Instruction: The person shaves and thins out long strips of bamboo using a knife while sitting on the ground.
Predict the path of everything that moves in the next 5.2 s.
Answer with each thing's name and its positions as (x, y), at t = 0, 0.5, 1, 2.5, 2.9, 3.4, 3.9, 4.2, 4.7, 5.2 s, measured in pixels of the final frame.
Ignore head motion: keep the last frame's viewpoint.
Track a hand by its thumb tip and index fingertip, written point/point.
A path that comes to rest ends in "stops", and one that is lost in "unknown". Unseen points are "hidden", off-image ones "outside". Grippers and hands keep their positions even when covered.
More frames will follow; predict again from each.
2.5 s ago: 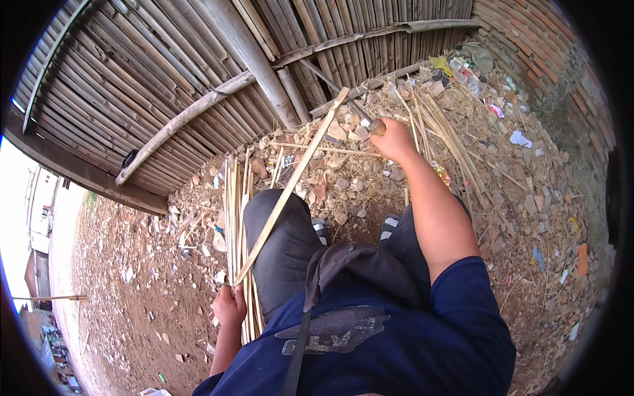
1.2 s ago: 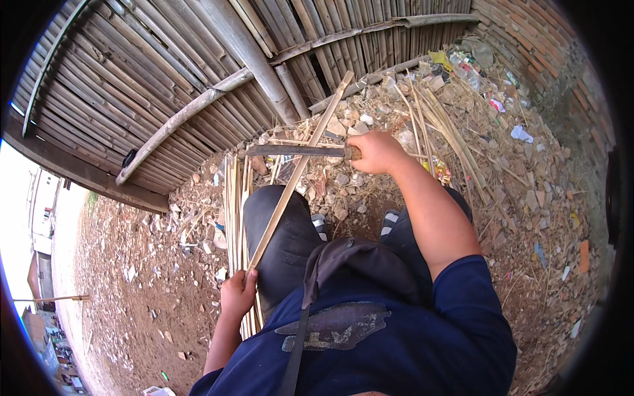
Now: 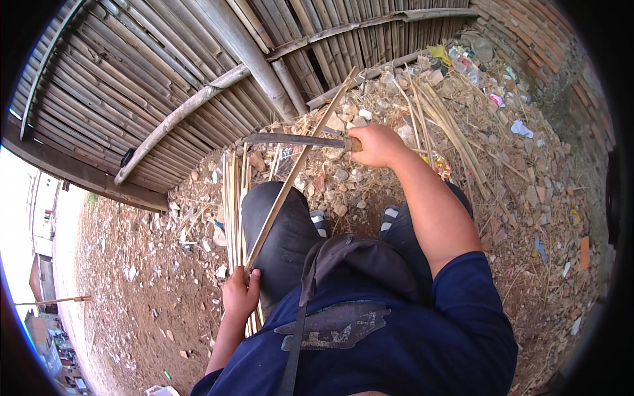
long knife with wooden handle: (311, 142) (313, 141) (351, 84) (408, 61) (427, 128) (423, 157) (423, 156) (423, 190) hidden hidden
wide flat bamboo strip: (289, 183) (284, 179) (240, 212) (246, 244) hidden hidden hidden hidden hidden hidden
thin bamboo strip: (335, 141) (335, 141) (335, 141) (335, 141) (335, 141) (335, 141) (335, 141) (357, 154) (352, 167) (337, 168)
left hand: (257, 271)/(245, 282) (251, 267)/(245, 281) (237, 292)/(238, 304) (250, 296)/(240, 299) (252, 287)/(240, 290) (246, 294)/(230, 296) (248, 297)/(244, 299) (256, 295)/(254, 298) (248, 308)/(248, 311) (246, 318)/(247, 321)
right hand: (357, 156)/(352, 144) (357, 155)/(353, 142) (374, 120)/(381, 112) (409, 106)/(418, 105) (429, 147)/(437, 148) (435, 173)/(444, 171) (433, 177)/(439, 173) (439, 202)/(443, 200) (410, 206)/(414, 200) (393, 210)/(397, 210)

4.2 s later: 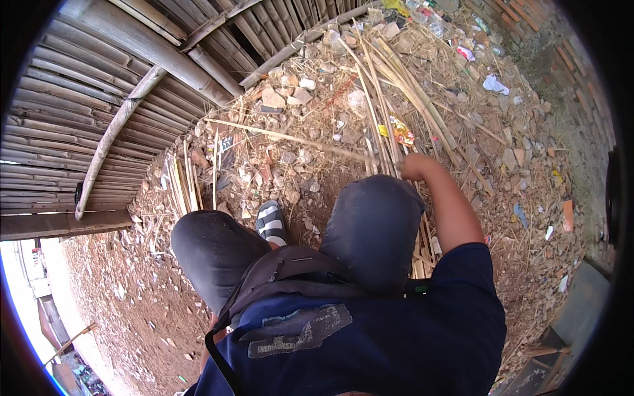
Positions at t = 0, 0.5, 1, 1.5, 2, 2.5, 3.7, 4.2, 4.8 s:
long knife with wooden handle: (381, 163) hidden hidden hidden (375, 117) (345, 121) (236, 80) (311, 61) (218, 188)
thin bamboo strip: (295, 140) (295, 151) (284, 148) (287, 141) (258, 81) (181, 179) (211, 190) (215, 197) (217, 218)
left hand: (230, 296)/(230, 297) (226, 311)/(227, 313) (227, 321)/(230, 323) (228, 297)/(232, 297) (164, 252)/(161, 249) (122, 227)/(102, 214) (178, 299)/(181, 304) (203, 286)/(205, 294) (201, 282)/(207, 290)
right hand: (400, 176)/(405, 172) (369, 180)/(373, 172) (352, 182)/(357, 180) (365, 170)/(370, 164) (409, 145)/(411, 132) (412, 170)/(407, 145) (321, 81)/(300, 49) (337, 102)/(345, 88) (263, 180)/(259, 168)

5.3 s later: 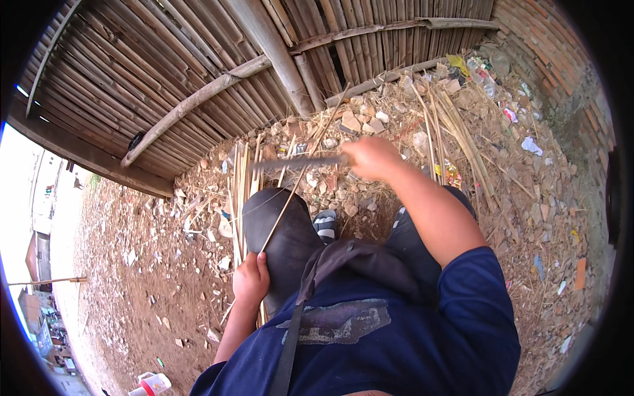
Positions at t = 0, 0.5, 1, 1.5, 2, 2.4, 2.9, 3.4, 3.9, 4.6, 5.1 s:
long knife with wooden handle: (315, 161) (314, 164) (350, 88) (315, 174) (318, 175) (317, 159) (310, 162) (308, 176) (313, 174) (332, 139) (319, 159)
right hand: (362, 162)/(356, 156) (362, 160)/(359, 155) (376, 126)/(385, 118) (365, 176)/(361, 164) (366, 177)/(359, 164) (362, 170)/(360, 160) (358, 169)/(354, 160) (357, 174)/(351, 165) (359, 169)/(356, 162) (366, 158)/(369, 153) (357, 170)/(357, 160)

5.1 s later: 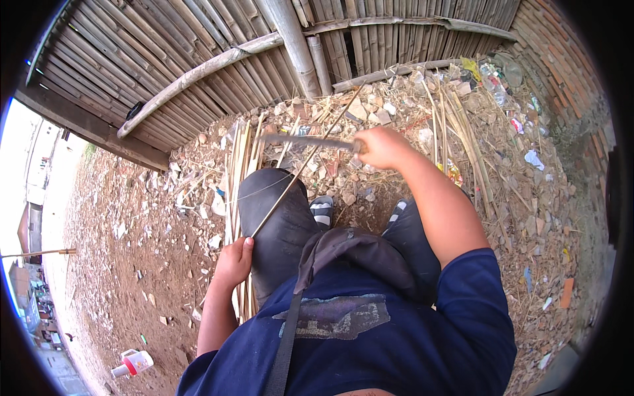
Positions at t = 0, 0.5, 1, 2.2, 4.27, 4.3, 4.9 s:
long knife with wooden handle: (323, 143) (323, 129) (321, 145) (346, 114) (307, 157) (310, 152) (330, 125)
right hand: (361, 158)/(362, 148) (361, 151)/(364, 147) (359, 159)/(362, 152) (371, 146)/(376, 137) (350, 167)/(352, 154) (352, 164)/(353, 151) (364, 149)/(366, 138)

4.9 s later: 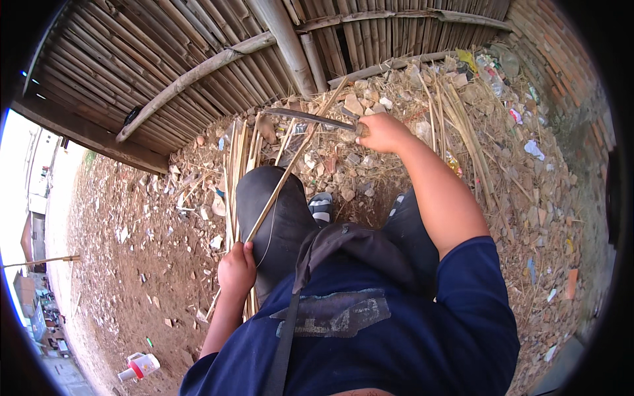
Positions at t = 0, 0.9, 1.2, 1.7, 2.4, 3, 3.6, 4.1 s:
long knife with wooden handle: (323, 121) (337, 101) (302, 155) (309, 139) (309, 150) (316, 145) (325, 136) (319, 137)
thin bamboo strip: (277, 190) (279, 187) (279, 187) (280, 186) (289, 182) (285, 184) (282, 188) (279, 191)
right hand: (358, 143)/(360, 133) (366, 130)/(369, 123) (346, 153)/(348, 145) (351, 149)/(353, 142) (356, 155)/(358, 143) stops

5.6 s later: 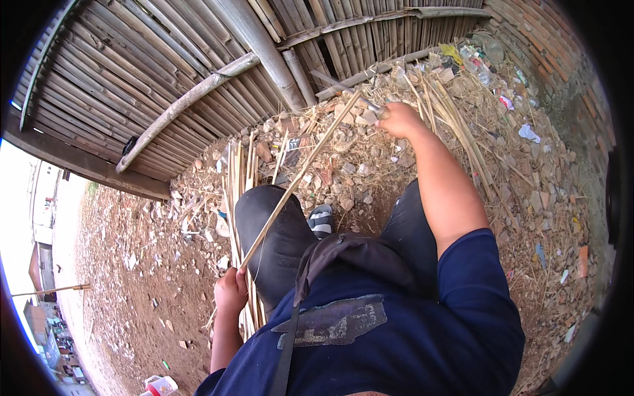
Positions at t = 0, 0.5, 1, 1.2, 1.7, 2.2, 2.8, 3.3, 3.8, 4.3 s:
long knife with wooden handle: (355, 95) (297, 147) (304, 138) (308, 137) (303, 134) (321, 108) (336, 80) (342, 94) (358, 84) (354, 87)
thin bamboo strip: (288, 193) (275, 197) (277, 199) (278, 197) (276, 194) (271, 200) (277, 200) (275, 200) (267, 197) (267, 198)
left hand: (241, 269)/(238, 281) (247, 268)/(250, 282) (247, 267)/(250, 283) (247, 266)/(250, 284) (251, 268)/(248, 282) (244, 268)/(245, 284) (244, 273)/(247, 288) (240, 270)/(239, 283) (238, 272)/(234, 282) (237, 272)/(233, 280)
right hand: (375, 125)/(383, 123) (340, 155)/(345, 147) (346, 153)/(348, 145) (350, 145)/(352, 143) (346, 146)/(351, 141) (350, 136)/(354, 130) (362, 120)/(369, 115) (368, 124)/(374, 115) (370, 110)/(377, 108) (369, 111)/(373, 115)

